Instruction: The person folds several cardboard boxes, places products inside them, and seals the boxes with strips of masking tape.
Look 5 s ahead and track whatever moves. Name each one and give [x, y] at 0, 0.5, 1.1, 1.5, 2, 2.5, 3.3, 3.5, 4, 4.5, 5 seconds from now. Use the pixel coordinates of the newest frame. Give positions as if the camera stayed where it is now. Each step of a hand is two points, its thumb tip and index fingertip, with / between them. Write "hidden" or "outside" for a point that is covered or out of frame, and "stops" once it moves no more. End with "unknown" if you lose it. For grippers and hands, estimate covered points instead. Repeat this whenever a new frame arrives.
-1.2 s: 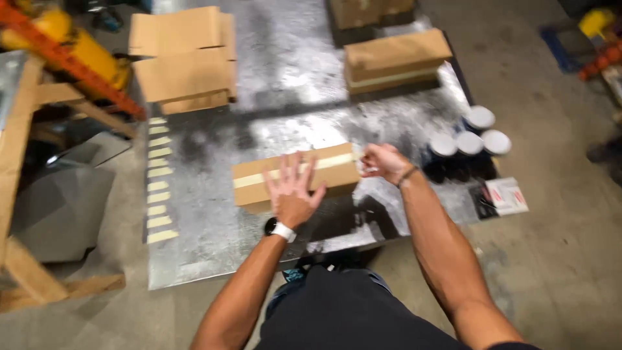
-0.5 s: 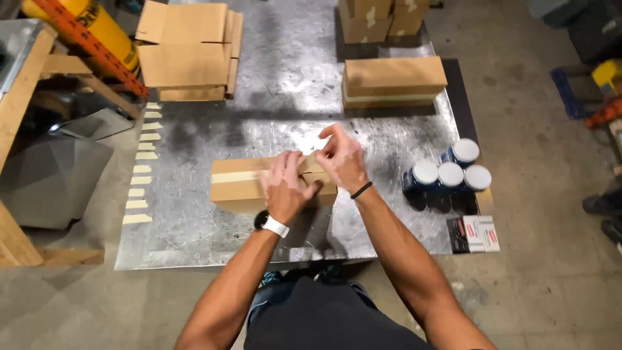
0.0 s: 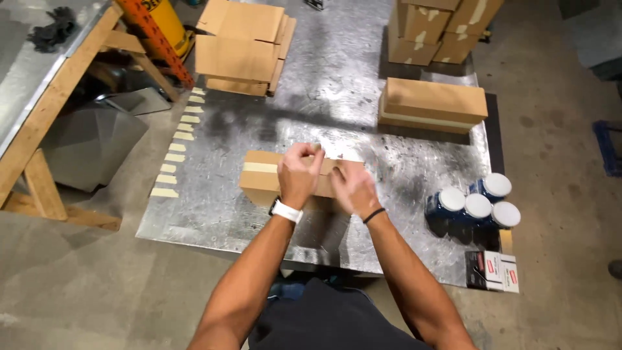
long cardboard box: [299, 181] [305, 177] [343, 189] [343, 189] [343, 189] [343, 189] [343, 189] [343, 189] [343, 189] [330, 188] [315, 201]
strip of masking tape: [279, 168] [168, 126] outside [33, 204] [83, 213] [142, 213] [156, 213] stops
left hand: [323, 152]/[319, 157] [134, 100]/[127, 116] [1, 179]/outside [88, 204]/[65, 195] [110, 209]/[110, 216] [155, 213]/[161, 216] [169, 216]/[163, 206] [174, 224]/[174, 208] [146, 221]/[139, 224] [257, 163]/[267, 163] [264, 193]/[257, 182]
right hand: [343, 168]/[345, 156] [319, 189]/[320, 179] [174, 165]/[188, 158] [85, 201]/[104, 200] [130, 207]/[138, 210] [177, 212]/[182, 218] [177, 216]/[193, 219] [167, 212]/[176, 214] [159, 242]/[171, 208] [349, 181]/[355, 173] [348, 223]/[376, 203]

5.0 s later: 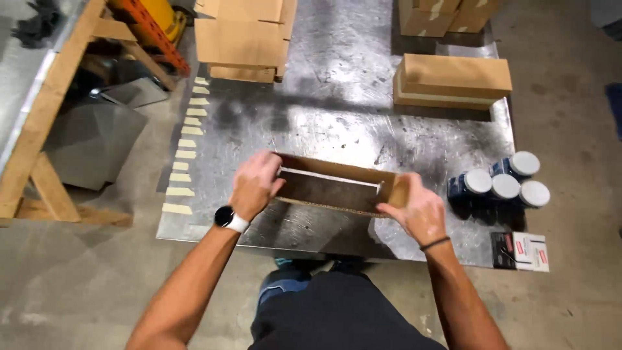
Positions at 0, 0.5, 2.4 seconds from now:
long cardboard box: [333, 187] [391, 186] [243, 40]
left hand: [284, 184]/[277, 173] [329, 233]/[335, 223] [261, 71]/[268, 85]
right hand: [374, 210]/[401, 187] [446, 166]/[434, 163] unknown

